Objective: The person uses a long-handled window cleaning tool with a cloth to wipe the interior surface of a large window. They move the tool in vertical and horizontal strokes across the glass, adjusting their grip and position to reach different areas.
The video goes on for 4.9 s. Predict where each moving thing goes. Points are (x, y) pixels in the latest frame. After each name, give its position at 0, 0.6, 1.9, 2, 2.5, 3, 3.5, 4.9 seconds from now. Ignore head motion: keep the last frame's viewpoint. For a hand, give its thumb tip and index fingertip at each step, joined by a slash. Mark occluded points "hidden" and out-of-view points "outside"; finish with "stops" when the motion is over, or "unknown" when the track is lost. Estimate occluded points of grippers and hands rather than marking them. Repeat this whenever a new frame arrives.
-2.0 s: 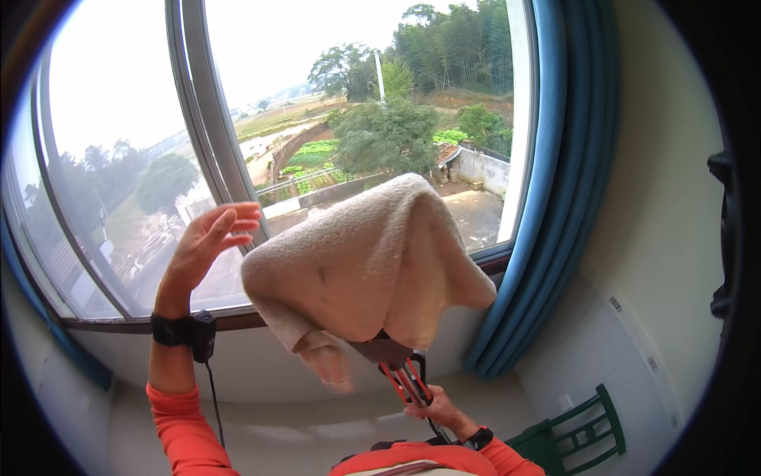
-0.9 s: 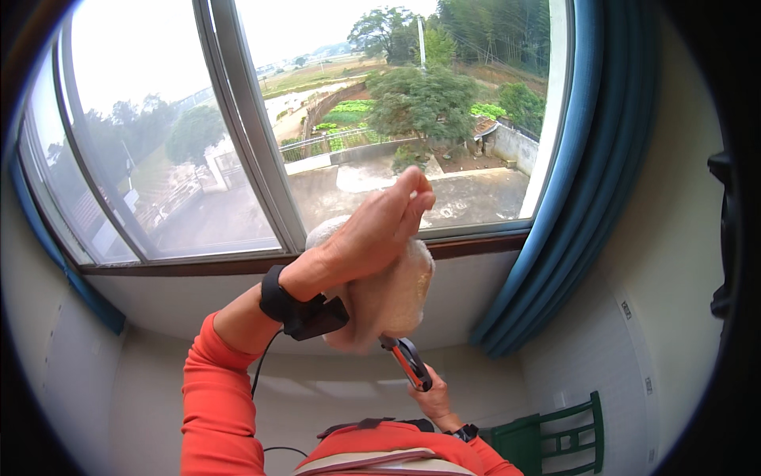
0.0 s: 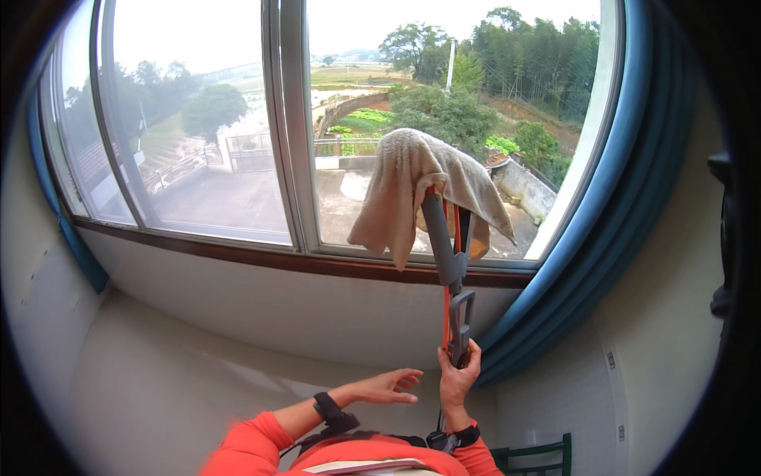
long-handled mop: (458, 315) (452, 253) (435, 161) (438, 184) (426, 214) (419, 200) (405, 30) (434, 126)
beige cloth: (422, 173) (461, 90) outside (395, 4) (384, 22) (392, 12) outside outside
left hand: (419, 400)/(423, 373) (419, 349)/(422, 363) (420, 255)/(424, 262) (382, 200)/(377, 187) (297, 12)/outside (310, 42)/(322, 38) (423, 55)/(395, 34) (447, 65)/(435, 65)
right hand: (442, 349)/(465, 338) (429, 291)/(458, 264) (409, 373)/(407, 384) (408, 379)/(409, 389) (397, 388)/(399, 398) (393, 379)/(394, 391) (380, 270)/(387, 283) (405, 298)/(417, 314)

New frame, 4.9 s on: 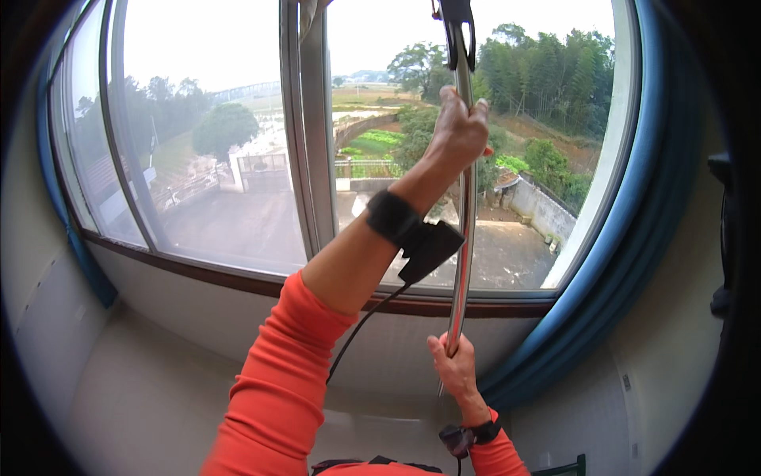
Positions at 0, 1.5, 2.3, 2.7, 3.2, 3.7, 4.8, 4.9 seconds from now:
long-handled mop: (467, 167) (468, 351) (529, 295) (484, 403) (505, 385) (591, 267) (488, 405) (470, 408)
beige cloth: (309, 17) (446, 174) (522, 121) (493, 285) (514, 250) hidden (497, 293) (481, 292)
left hand: (483, 102)/(469, 101) (490, 404)/(488, 405) (536, 350)/(534, 349) (491, 446)/(485, 450) (514, 431)/(510, 433) (583, 336)/(572, 316) (509, 411)/(505, 420) (493, 412)/(492, 420)
right hand: (431, 339)/(442, 354) outside (465, 444)/(466, 454) outside outside (534, 381)/(532, 397) outside outside

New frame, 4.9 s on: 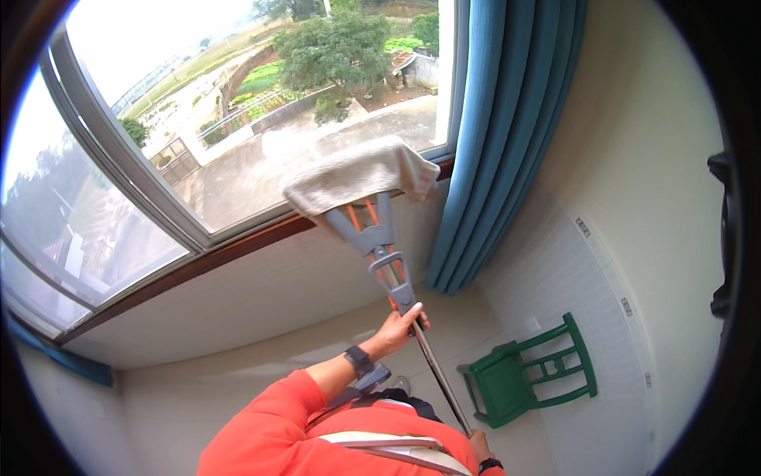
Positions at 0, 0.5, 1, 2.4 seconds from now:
long-handled mop: (407, 302) (324, 319) (451, 289) hidden
beige cloth: (359, 178) (222, 223) (400, 174) hidden
left hand: (419, 305)/(424, 313) (343, 317)/(347, 322) (466, 291)/(464, 308) (227, 360)/(228, 360)
right hand: (459, 434)/(467, 438) (466, 411)/(467, 411) (467, 437)/(472, 445) (151, 174)/(159, 185)

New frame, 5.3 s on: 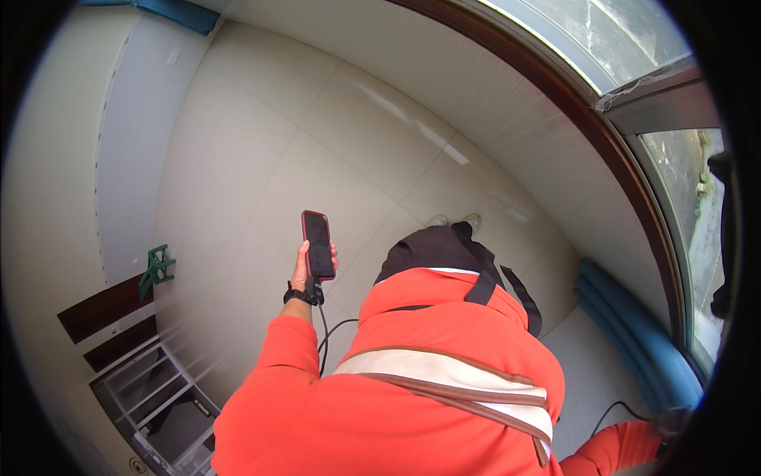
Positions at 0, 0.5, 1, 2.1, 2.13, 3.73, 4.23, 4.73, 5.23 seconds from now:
smartphone in red case: (317, 244) (318, 209) (334, 167) hidden hidden hidden hidden hidden hidden
left hand: (306, 240)/(327, 240) (314, 200)/(324, 217) (328, 176)/(349, 169) (318, 271)/(321, 258) (316, 275)/(321, 263) (492, 333)/(501, 318) (480, 297)/(493, 282) (566, 384)/(610, 353) (600, 361)/(597, 336)

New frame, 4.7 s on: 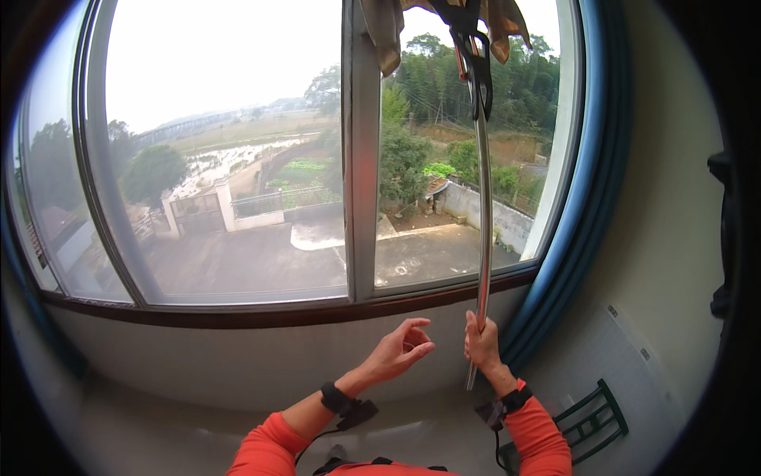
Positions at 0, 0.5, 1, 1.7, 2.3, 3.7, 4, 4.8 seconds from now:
long-handled mop: (482, 131) (456, 355) (442, 391) (467, 257) (451, 312) (473, 258) (455, 327) (446, 335)
beige cloth: (398, 18) (421, 236) (414, 294) (417, 104) (412, 162) (370, 156) (407, 182) (407, 204)
left hand: (431, 347)/(428, 323) (474, 340)/(464, 345) (457, 378)/(452, 382) (494, 254)/(463, 230) (471, 309)/(465, 320) (488, 227)/(482, 246) (470, 326)/(469, 332) (465, 340)/(464, 352)
right hand: (469, 316)/(471, 332) outside outside (467, 436)/(474, 449) (462, 474)/outside (473, 441)/(477, 451) outside outside

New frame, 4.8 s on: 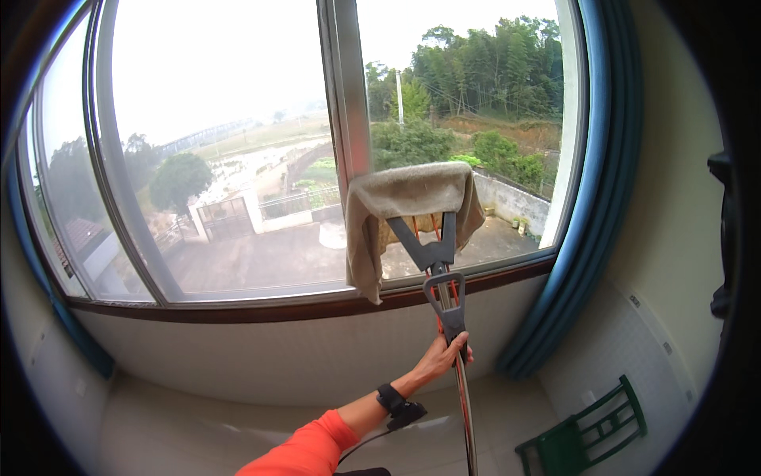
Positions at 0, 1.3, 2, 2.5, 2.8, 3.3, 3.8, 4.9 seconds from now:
long-handled mop: (454, 327) outside outside outside outside (425, 76) (422, 82) (443, 117)
beige cloth: (410, 194) outside outside outside outside outside outside outside
left hand: (465, 332)/(465, 344) (378, 335)/(391, 310) (331, 353)/(347, 346) (357, 381)/(369, 380) (414, 362)/(423, 348) (430, 359)/(416, 343) (421, 369)/(430, 370) (465, 276)/(466, 296)
right hand: outside (545, 205)/(549, 157) (451, 166)/(467, 121) (487, 123)/(498, 81) (460, 148)/(474, 100) (441, 344)/(454, 301) (426, 149)/(426, 128) outside/(397, 3)

